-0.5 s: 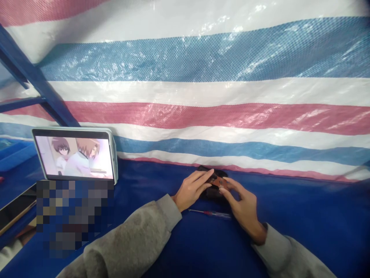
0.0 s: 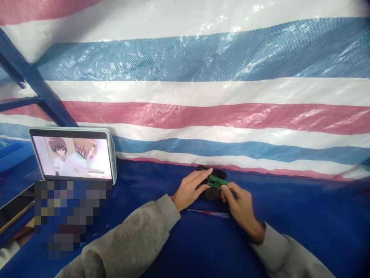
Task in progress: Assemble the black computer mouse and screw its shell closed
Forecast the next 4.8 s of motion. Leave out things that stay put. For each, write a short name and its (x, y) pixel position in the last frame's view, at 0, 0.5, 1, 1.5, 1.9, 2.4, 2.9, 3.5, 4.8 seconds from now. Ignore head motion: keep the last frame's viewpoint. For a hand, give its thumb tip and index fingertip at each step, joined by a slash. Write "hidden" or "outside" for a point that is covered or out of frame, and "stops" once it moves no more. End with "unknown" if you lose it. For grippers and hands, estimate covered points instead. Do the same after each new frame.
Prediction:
green and brown circuit board: (217, 183) (216, 183) (214, 181) (215, 180) (215, 180) (215, 180) (216, 179) (216, 183) (214, 192)
left hand: (210, 186)/(214, 172) (212, 188)/(213, 174) (210, 186)/(211, 173) (211, 187)/(211, 171) (210, 185)/(212, 171) (210, 185)/(212, 171) (210, 186)/(213, 171) (212, 188)/(214, 175) (210, 193)/(209, 187)
right hand: (223, 186)/(224, 198) (222, 187)/(222, 190) (221, 188)/(222, 176) (221, 187)/(223, 177) (221, 188)/(223, 176) (220, 188)/(223, 176) (221, 187)/(223, 176) (224, 186)/(226, 199) (229, 183)/(223, 187)

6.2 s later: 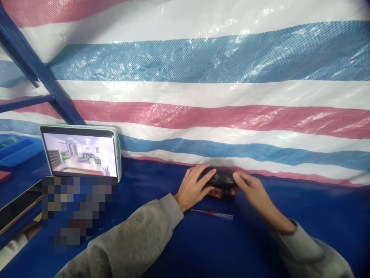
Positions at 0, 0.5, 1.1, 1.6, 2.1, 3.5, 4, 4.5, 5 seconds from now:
black mouse top shell: (220, 178) (220, 186) (217, 191) (216, 190) (218, 185) hidden hidden hidden hidden
black mouse base: (221, 196) (221, 196) (218, 198) (217, 198) (218, 181) (214, 186) stops
small screwdriver with clear and red handle: (214, 214) (214, 214) (214, 214) (214, 214) (214, 214) (224, 169) stops
left hand: (214, 188)/(216, 171) (219, 203)/(217, 172) (213, 203)/(217, 173) (213, 202)/(217, 173) (214, 189)/(212, 171) (198, 169)/(204, 168) (204, 174)/(205, 173) stops
right hand: (233, 174)/(232, 185) (224, 195)/(220, 175) (221, 198)/(214, 181) (221, 198)/(214, 181) (227, 190)/(220, 177) (230, 166)/(230, 166) stops

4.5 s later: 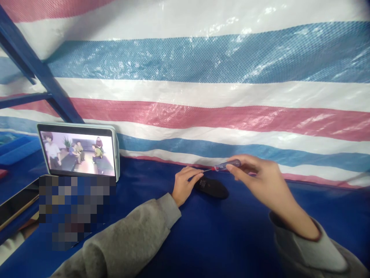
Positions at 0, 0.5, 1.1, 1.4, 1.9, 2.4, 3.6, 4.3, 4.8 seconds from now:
small screwdriver with clear and red handle: (222, 166) (223, 166) (221, 168) (221, 169) (221, 170) (241, 165) (237, 172) stops
left hand: (203, 174)/(205, 173) (203, 175)/(206, 174) (204, 176)/(207, 174) (204, 176)/(207, 174) (205, 178)/(208, 176) (215, 199)/(218, 183) (215, 196)/(217, 181) (214, 198)/(219, 183) (214, 198)/(219, 183)
right hand: (229, 165)/(228, 165) (229, 166)/(229, 167) (228, 167)/(228, 169) (230, 166)/(229, 168) (228, 168)/(228, 169) (243, 158)/(246, 164) (234, 167)/(236, 172) (236, 169)/(235, 172) (234, 168)/(233, 166)

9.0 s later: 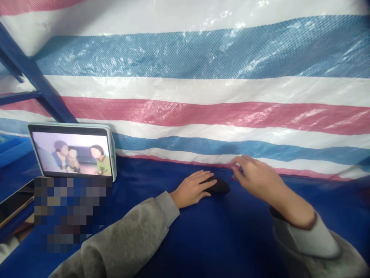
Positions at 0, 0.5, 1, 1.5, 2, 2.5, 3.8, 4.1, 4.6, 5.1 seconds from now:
small screwdriver with clear and red handle: (236, 174) (234, 176) (236, 172) (235, 174) (234, 171) (235, 173) (209, 211) stops
left hand: (212, 195)/(217, 182) (212, 196)/(218, 182) (212, 195)/(217, 181) (212, 195)/(216, 181) (212, 195)/(217, 181) (212, 195)/(216, 181) (207, 179)/(209, 175) (207, 178)/(210, 173) (206, 182)/(209, 174) (203, 181)/(209, 177)
right hand: (235, 166)/(234, 168) (228, 169)/(229, 167) (235, 166)/(233, 166) (230, 164)/(232, 167) (228, 165)/(231, 163) (229, 164)/(230, 162) (218, 209)/(215, 207) (215, 188)/(216, 174) (215, 188)/(216, 178) (215, 188)/(217, 178)

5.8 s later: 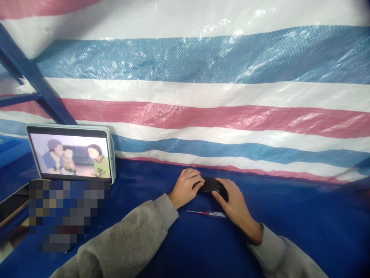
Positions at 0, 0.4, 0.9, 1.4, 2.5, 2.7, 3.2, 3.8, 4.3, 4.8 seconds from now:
small screwdriver with clear and red handle: (208, 213) (208, 213) (208, 213) (208, 213) (208, 213) (208, 213) (210, 215) (234, 171) (230, 173) (231, 174)
left hand: (203, 181)/(206, 183) (204, 183)/(205, 186) (203, 183)/(205, 186) (203, 182)/(206, 181) (207, 184)/(208, 173) (211, 195)/(213, 178) (208, 191)/(212, 177) (210, 192)/(213, 179) stops
right hand: (215, 190)/(216, 180) (214, 190)/(216, 180) (214, 190)/(216, 180) (214, 190)/(216, 180) (216, 187)/(216, 185) (217, 186)/(217, 187) (221, 216)/(219, 214) (231, 169)/(232, 175) (225, 165)/(228, 171) (231, 168)/(222, 163)

